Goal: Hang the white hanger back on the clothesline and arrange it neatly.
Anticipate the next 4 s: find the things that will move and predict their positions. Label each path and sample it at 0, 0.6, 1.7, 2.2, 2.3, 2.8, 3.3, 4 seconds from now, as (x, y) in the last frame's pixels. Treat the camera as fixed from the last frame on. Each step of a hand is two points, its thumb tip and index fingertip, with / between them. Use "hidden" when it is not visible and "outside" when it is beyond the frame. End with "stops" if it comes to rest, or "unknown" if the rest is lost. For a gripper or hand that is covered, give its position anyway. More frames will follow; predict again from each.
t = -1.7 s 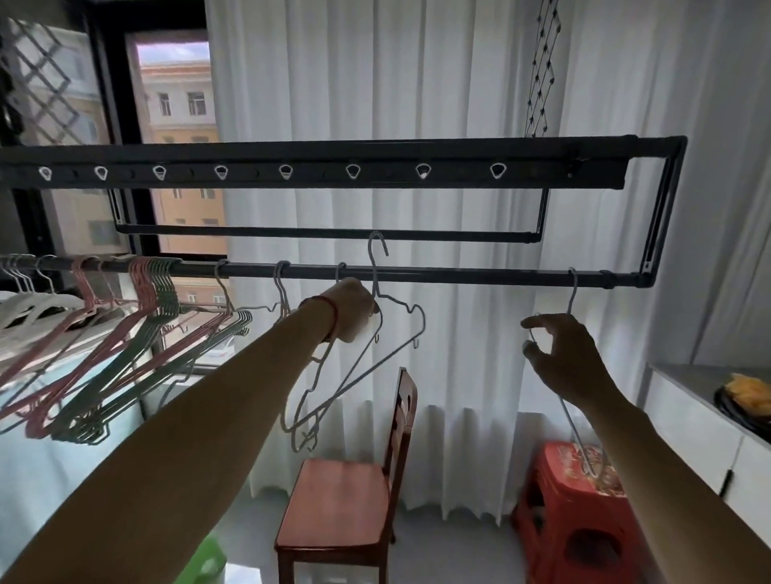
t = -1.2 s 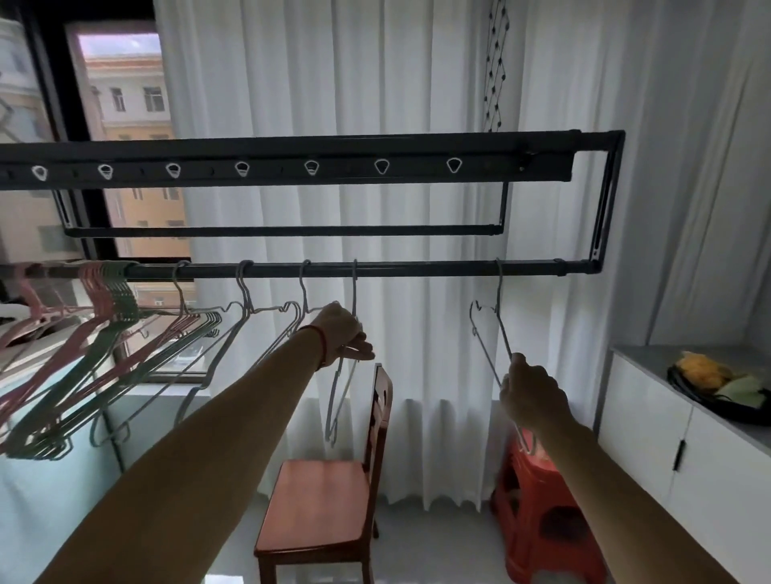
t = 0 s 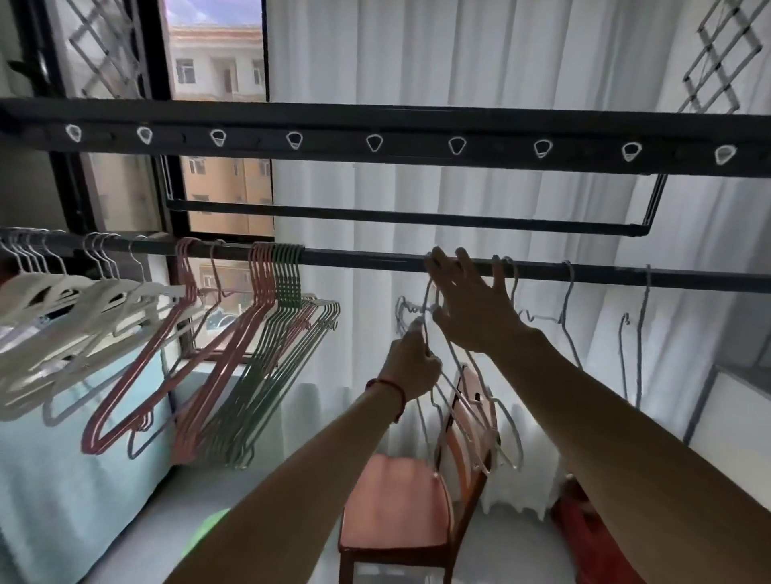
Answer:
bunch of gray metal hangers: (464, 385) (460, 335) hidden hidden hidden hidden hidden hidden
bunch of green hangers: (275, 367) (280, 384) (338, 351) hidden hidden hidden hidden hidden
bunch of pink hangers: (225, 361) (245, 361) (319, 358) (243, 316) stops
left hand: (428, 357)/(427, 310) (244, 347)/(238, 322) (251, 258)/(255, 220) (11, 218)/(35, 230) outside/(28, 231) outside (14, 245)/(25, 217) (30, 236)/(46, 228)
right hand: (433, 305)/(432, 255) (273, 281)/(276, 238) (245, 247)/(258, 216) (98, 243)/(130, 231) (78, 234)/(127, 232) outside/(7, 217) outside/(34, 227) (22, 247)/(43, 227)

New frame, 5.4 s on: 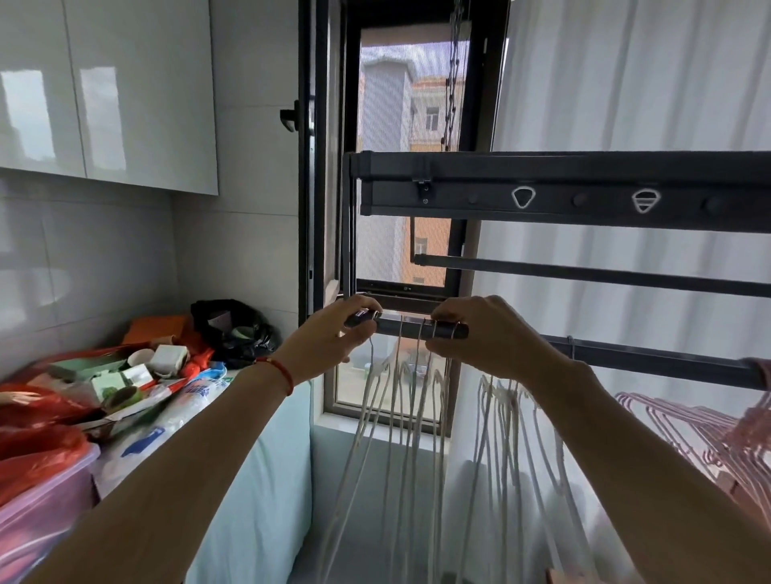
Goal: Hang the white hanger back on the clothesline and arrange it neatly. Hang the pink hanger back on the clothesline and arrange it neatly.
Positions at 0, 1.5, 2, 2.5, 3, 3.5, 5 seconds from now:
bunch of white hangers: (504, 464) (504, 464) (499, 478) (492, 474) (503, 477) (498, 478) (522, 483)
white hanger: hidden (436, 466) (451, 470) (447, 475) stops
white hanger: hidden hidden hidden (463, 471) (475, 473) (480, 481) (480, 481)
right hand: (425, 340)/(433, 321) (428, 347)/(441, 321) (435, 352)/(442, 312) (456, 350)/(474, 336) (471, 355)/(479, 321) (480, 355)/(483, 308) (505, 359)/(512, 328)

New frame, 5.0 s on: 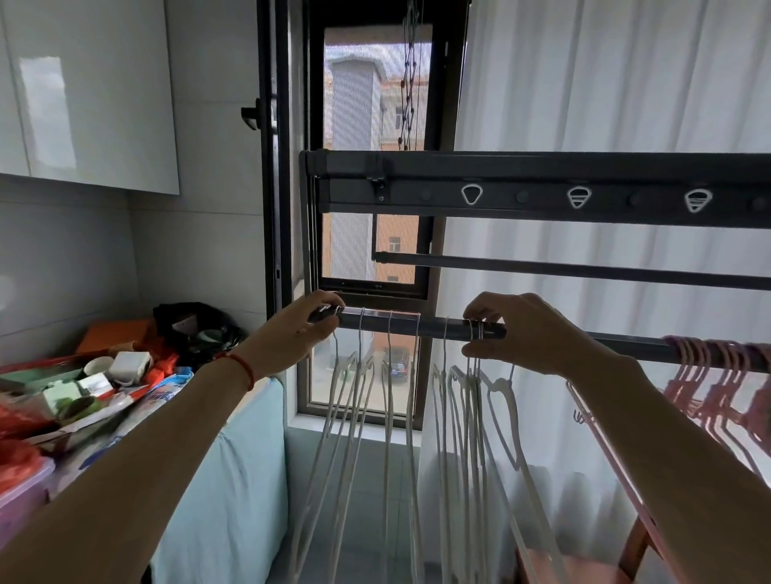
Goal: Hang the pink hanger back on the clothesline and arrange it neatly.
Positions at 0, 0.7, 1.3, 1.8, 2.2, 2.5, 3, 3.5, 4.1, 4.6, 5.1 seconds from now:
bunch of white hangers: (472, 458) (470, 460) (482, 462) (503, 467) (513, 469) (514, 471) (512, 473) (528, 474) (540, 480) (564, 480) (590, 490)
white hanger: (318, 452) (322, 453) (324, 452) (330, 453) (334, 453) (334, 454) (331, 453) (360, 484) (360, 484) hidden hidden
left hand: (335, 319)/(344, 306) (336, 319)/(343, 307) (335, 322)/(342, 308) (338, 320)/(344, 307) (340, 320)/(347, 308) (340, 320)/(346, 308) (338, 319)/(343, 308) (347, 315)/(345, 286) (489, 286)/(506, 272) (507, 274)/(537, 202) (517, 273)/(541, 213)
right hand: (461, 347)/(468, 318) (468, 349)/(469, 318) (477, 350)/(476, 318) (498, 351)/(496, 323) (510, 353)/(505, 323) (511, 351)/(505, 322) (516, 354)/(512, 324) (525, 355)/(519, 322) (538, 359)/(533, 318) (557, 356)/(553, 332) (570, 359)/(564, 331)

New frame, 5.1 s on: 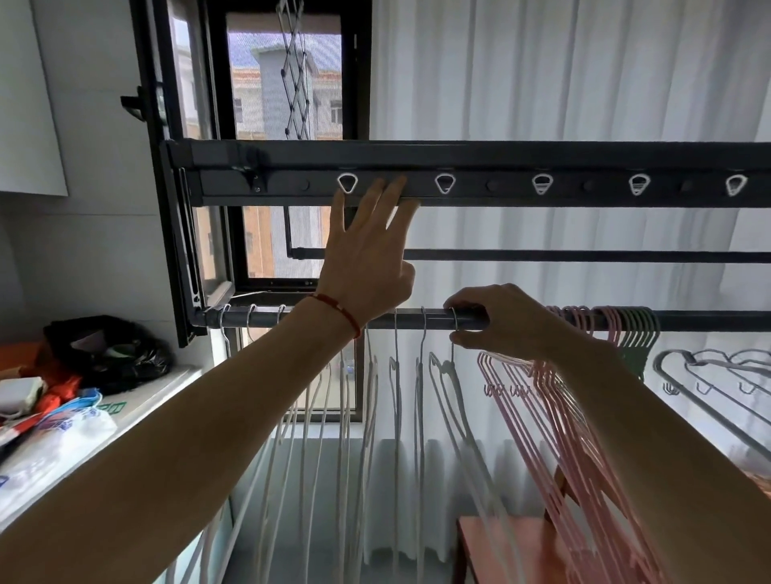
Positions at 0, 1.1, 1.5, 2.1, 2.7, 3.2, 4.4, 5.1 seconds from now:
bunch of green hangers: (631, 361) (674, 468) (669, 458) (645, 460) (632, 458) stops
bunch of pink hangers: (566, 452) (579, 470) (568, 466) (577, 463) (573, 455) (579, 448) (585, 452) (579, 458)
bunch of white hangers: (467, 452) (424, 462) stops
pink hanger: hidden (521, 472) (462, 466) (457, 459) stops
pink hanger: hidden hidden hidden hidden (533, 454) (484, 451) (501, 458) (501, 458)
left hand: (395, 259)/(411, 201) (544, 330)/(533, 298) (509, 333)/(504, 290) (488, 334)/(479, 283) (487, 337)/(474, 284) (477, 339)/(463, 287) (507, 334)/(493, 281) (512, 334)/(496, 281)
right hand: (451, 335)/(447, 310) (537, 339)/(533, 312) (535, 334)/(529, 301) (497, 333)/(491, 301) (532, 340)/(526, 312) (504, 337)/(500, 315) (528, 344)/(524, 314) (534, 347)/(521, 303)

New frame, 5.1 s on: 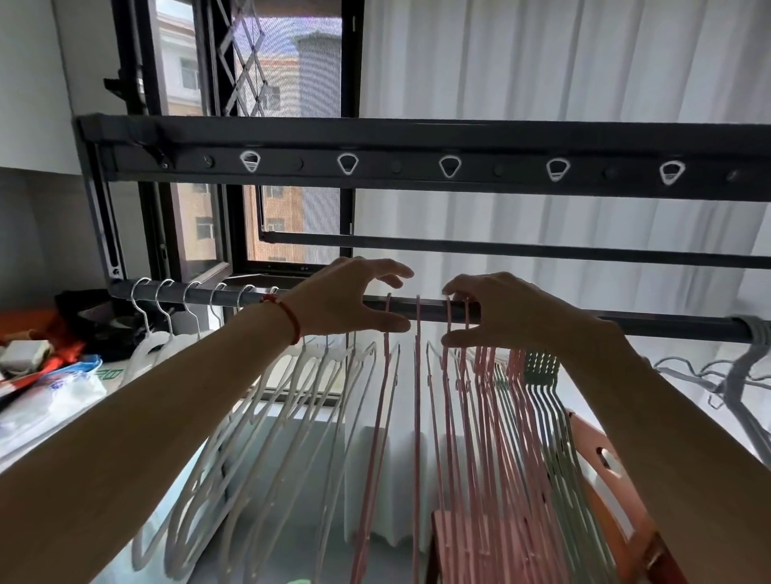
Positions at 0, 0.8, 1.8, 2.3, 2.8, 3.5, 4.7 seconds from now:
bunch of pink hangers: (496, 458) (515, 465) (516, 469) (535, 472) (548, 472) (555, 469) (574, 458)
pink hanger: hidden hidden (478, 460) (494, 462) stops
left hand: (409, 323)/(410, 269) (428, 322)/(428, 268) (447, 325)/(447, 271) (443, 326)/(442, 275) (459, 327)/(457, 276) (505, 317)/(498, 278) (527, 316)/(515, 306)
right hand: (442, 339)/(442, 293) (474, 342)/(474, 305) (490, 337)/(490, 304) (505, 340)/(502, 306) (521, 341)/(517, 306) (531, 340)/(527, 307) (541, 338)/(538, 306)

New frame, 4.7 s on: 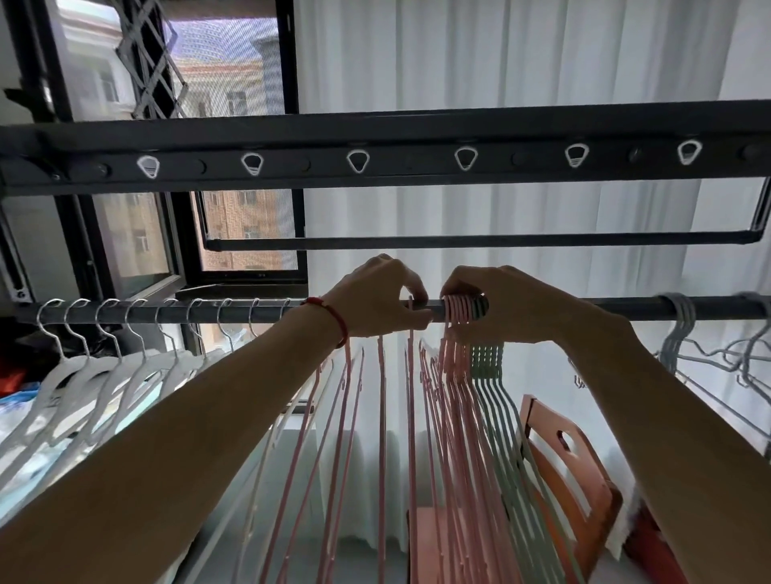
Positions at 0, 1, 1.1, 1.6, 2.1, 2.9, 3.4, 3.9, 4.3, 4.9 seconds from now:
bunch of green hangers: (516, 458) (683, 472) (718, 478) (718, 498) (718, 498) (718, 498) (692, 482) (665, 466) stops
bunch of pink hangers: (470, 452) (618, 474) (648, 478) (647, 482) (623, 473) (623, 473) (628, 479) (636, 476) (616, 466) (616, 466)
pink hanger: (411, 455) (423, 463) (425, 464) (418, 460) (375, 455) (383, 456) (408, 463) (387, 462) (398, 459) (386, 457)
pink hanger: hidden hidden hidden (579, 467) (467, 458) (474, 459) stops
pink hanger: hidden hidden hidden hidden hidden hidden hidden (576, 464) (514, 454) (509, 453)
left hand: (433, 309)/(425, 300) (445, 309)/(435, 299) (447, 309)/(436, 299) (439, 311)/(430, 304) (408, 309)/(405, 302) (415, 311)/(409, 301) (422, 310)/(418, 302) (422, 310)/(417, 300) (414, 311)/(409, 302) (410, 310)/(405, 302)
right hand: (446, 331)/(445, 299) (575, 335)/(562, 303) (603, 333)/(586, 301) (555, 333)/(541, 300) (462, 334)/(466, 311) (476, 333)/(469, 273) (583, 344)/(573, 304) (554, 339)/(549, 307) (495, 339)/(494, 309) (521, 337)/(505, 284)

